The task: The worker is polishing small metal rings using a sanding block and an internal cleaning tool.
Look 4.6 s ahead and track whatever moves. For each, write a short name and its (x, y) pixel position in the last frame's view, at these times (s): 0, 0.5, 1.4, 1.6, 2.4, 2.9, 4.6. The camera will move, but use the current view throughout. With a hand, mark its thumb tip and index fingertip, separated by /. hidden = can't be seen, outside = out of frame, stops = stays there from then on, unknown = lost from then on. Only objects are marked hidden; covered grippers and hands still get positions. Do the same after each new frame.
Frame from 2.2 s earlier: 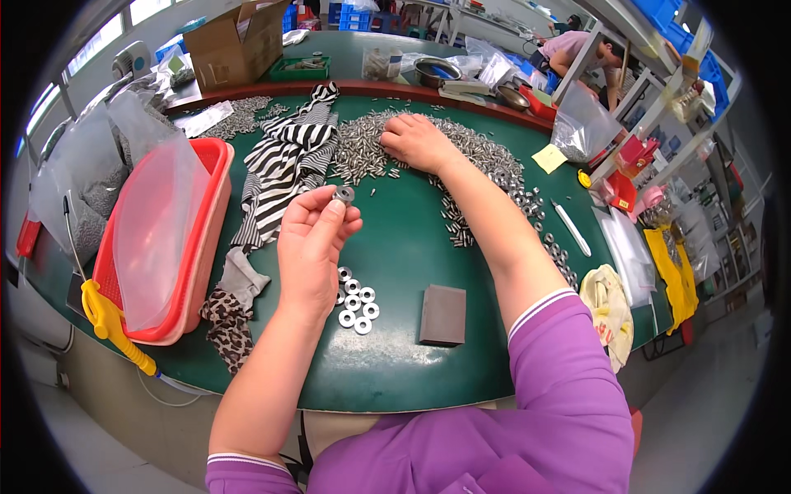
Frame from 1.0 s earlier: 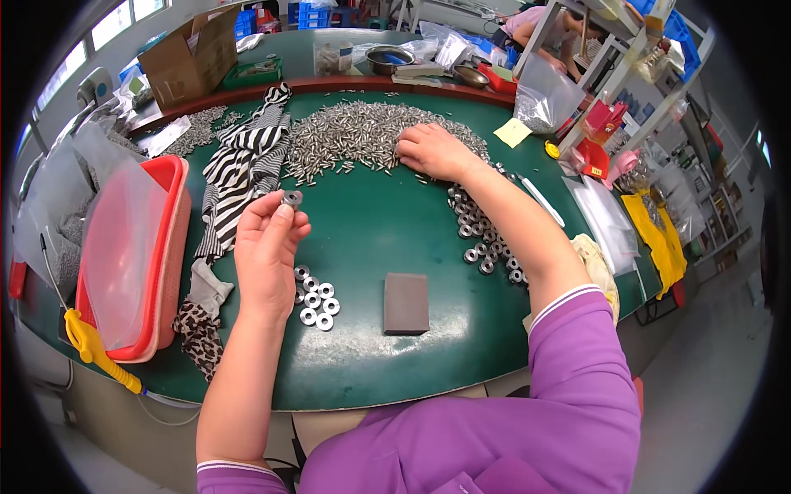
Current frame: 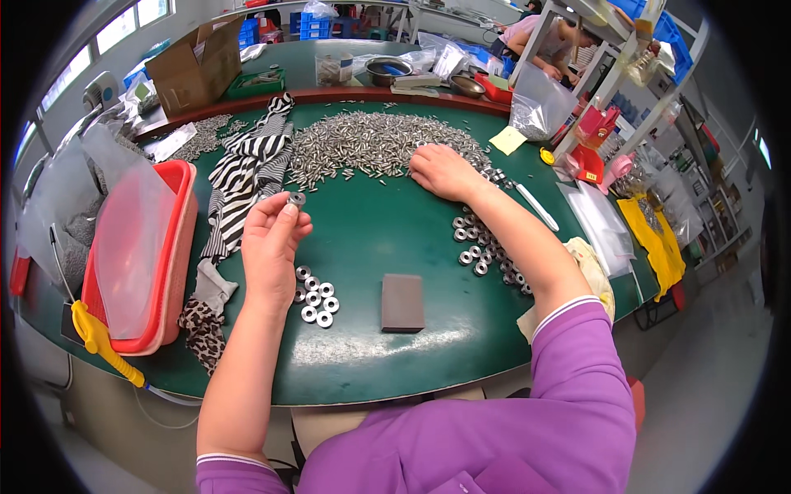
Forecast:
gray sanding block: (402, 303) (402, 303) (425, 239) (411, 270) (401, 288) (420, 238) (419, 245)
small metal ring: (297, 199) (304, 197) (375, 247) (376, 250) (380, 259) (383, 264) hidden
left hand: (289, 206)/(287, 196) (295, 204)/(292, 192) (360, 248)/(360, 231) (374, 263)/(375, 248) (373, 272)/(374, 258) (366, 267)/(369, 252) (367, 271)/(372, 257)
right hand: (413, 177)/(415, 169) (385, 160)/(386, 153) (425, 274)/(428, 216) (416, 297)/(415, 242) (415, 313)/(404, 258) (422, 276)/(421, 226) (422, 280)/(424, 229)

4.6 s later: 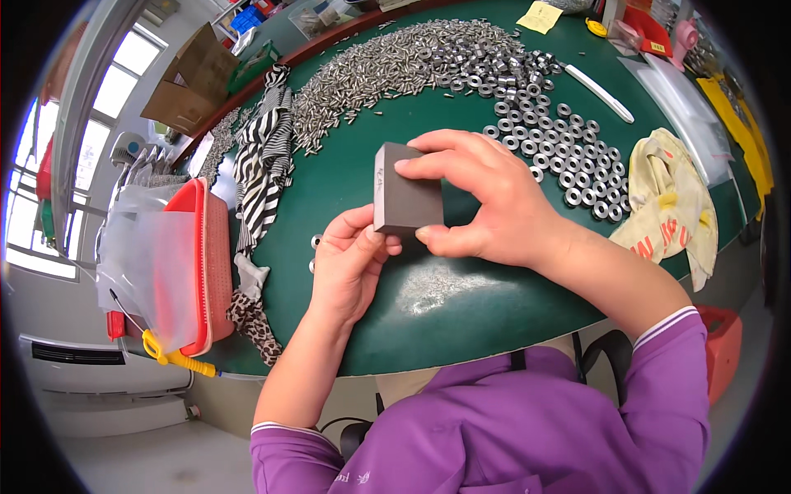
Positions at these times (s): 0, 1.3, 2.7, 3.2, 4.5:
gray sanding block: (409, 190) (421, 159) (528, 27) (511, 31) (432, 150)
small metal ring: hidden (386, 220) (487, 119) (474, 120) (382, 183)
left hand: (370, 232)/(379, 210) (372, 229)/(377, 205) (387, 217)/(375, 186) (456, 133)/(450, 106) (360, 185)/(385, 166)
right hand: (437, 228)/(414, 166) (439, 193)/(430, 143) (561, 34)/(528, 30) (530, 40)/(520, 29) (452, 172)/(443, 117)

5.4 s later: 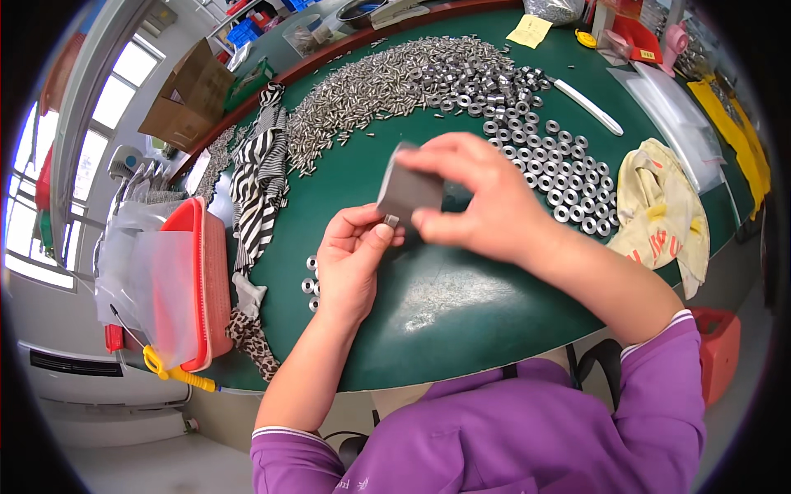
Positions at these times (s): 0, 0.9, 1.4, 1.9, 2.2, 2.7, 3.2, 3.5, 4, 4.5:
gray sanding block: (409, 189) (394, 234) (411, 176) (417, 170) (395, 220) (393, 216) (419, 171) (402, 196) (385, 220) (397, 207)
left hand: (384, 228)/(380, 208) (382, 227)/(386, 202) (382, 223)/(384, 196) (378, 225)/(377, 192) (382, 222)/(384, 192) (383, 221)/(383, 201) (378, 220)/(380, 194) (377, 224)/(379, 199) (376, 224)/(372, 203) (380, 219)/(384, 193)
right hand: (425, 219)/(412, 161) (419, 272)/(387, 209) (428, 209)/(416, 150) (434, 204)/(423, 144) (415, 261)/(393, 199) (411, 258)/(394, 196) (438, 206)/(424, 148) (419, 235)/(406, 172) (404, 261)/(385, 198) (418, 251)/(399, 185)

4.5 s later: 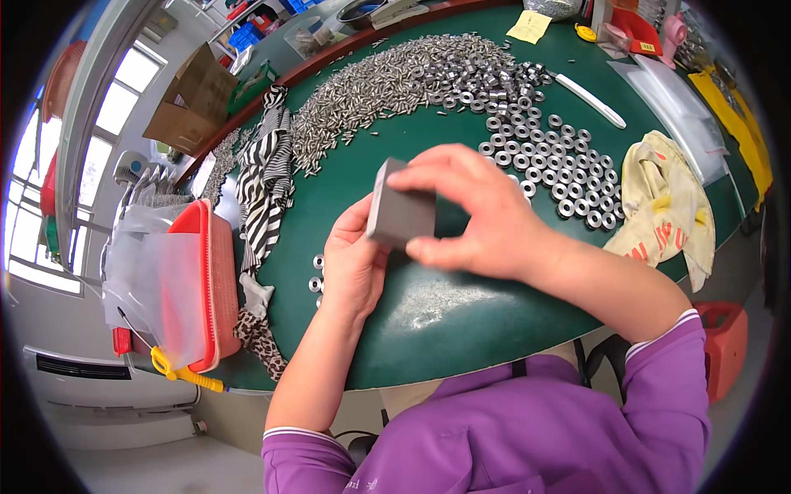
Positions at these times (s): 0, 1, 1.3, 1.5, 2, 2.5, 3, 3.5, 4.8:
gray sanding block: (402, 204) (424, 164) (398, 206) (390, 231) (408, 189) (411, 177) (422, 163) (395, 233) (415, 195)
small metal ring: hidden (387, 210) (386, 210) (386, 211) (385, 211) (384, 212) (387, 212) hidden (356, 206)
left hand: (385, 216)/(388, 190) (386, 224)/(383, 194) (383, 217)/(382, 196) (375, 218)/(381, 198) (381, 214)/(383, 186) (379, 220)/(378, 198) (381, 223)/(378, 185) (380, 221)/(382, 194) (349, 214)/(356, 176)
right hand: (424, 247)/(403, 182) (436, 197)/(433, 142) (419, 250)/(404, 189) (410, 276)/(390, 213) (429, 226)/(415, 165) (426, 213)/(420, 158) (435, 197)/(431, 144) (419, 272)/(399, 216) (425, 231)/(417, 174)

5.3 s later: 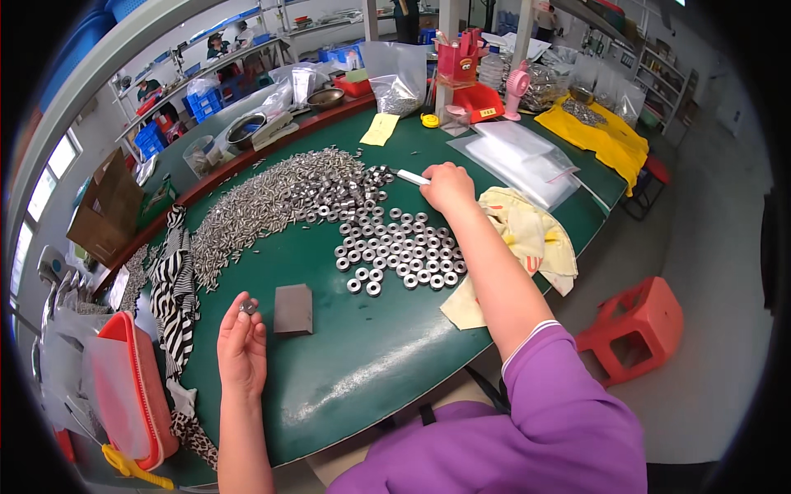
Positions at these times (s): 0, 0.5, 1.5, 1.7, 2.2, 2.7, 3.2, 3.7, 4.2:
white craft knife: (423, 182) (302, 251) (297, 292) (296, 294) (293, 300) (272, 301) (274, 303) (286, 320) (295, 302)
left hand: (242, 313)/(243, 293) (231, 311)/(237, 289) (229, 308)/(234, 287) (223, 309)/(233, 290) (223, 308)/(232, 287) (233, 310)/(231, 285) (231, 309)/(227, 285) (228, 310)/(225, 289) (218, 308)/(227, 290)
right hand: (428, 187)/(427, 178) (320, 252)/(303, 246) (311, 297)/(296, 279) unknown

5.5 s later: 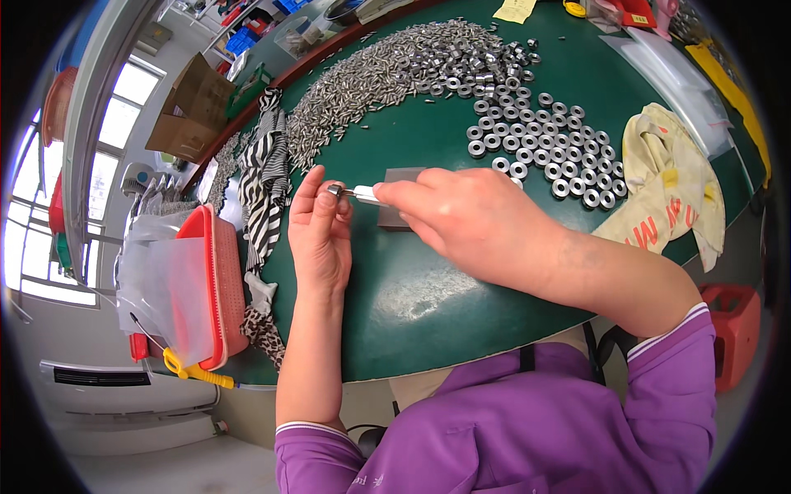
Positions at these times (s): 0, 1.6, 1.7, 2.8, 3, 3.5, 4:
white craft knife: (371, 195) (405, 198) (405, 199) (373, 194) (368, 196) (391, 199) (381, 214)
left hand: (326, 194)/(322, 169) (332, 196)/(324, 173) (328, 195)/(322, 173) (333, 201)/(311, 161) (331, 201)/(305, 160) (338, 199)/(309, 157) (326, 200)/(290, 164)
right hand: (422, 218)/(412, 204) (416, 206)/(401, 183) (416, 207)/(399, 184) (422, 216)/(394, 195) (424, 217)/(391, 195) (417, 214)/(394, 190) (387, 220)/(377, 211)

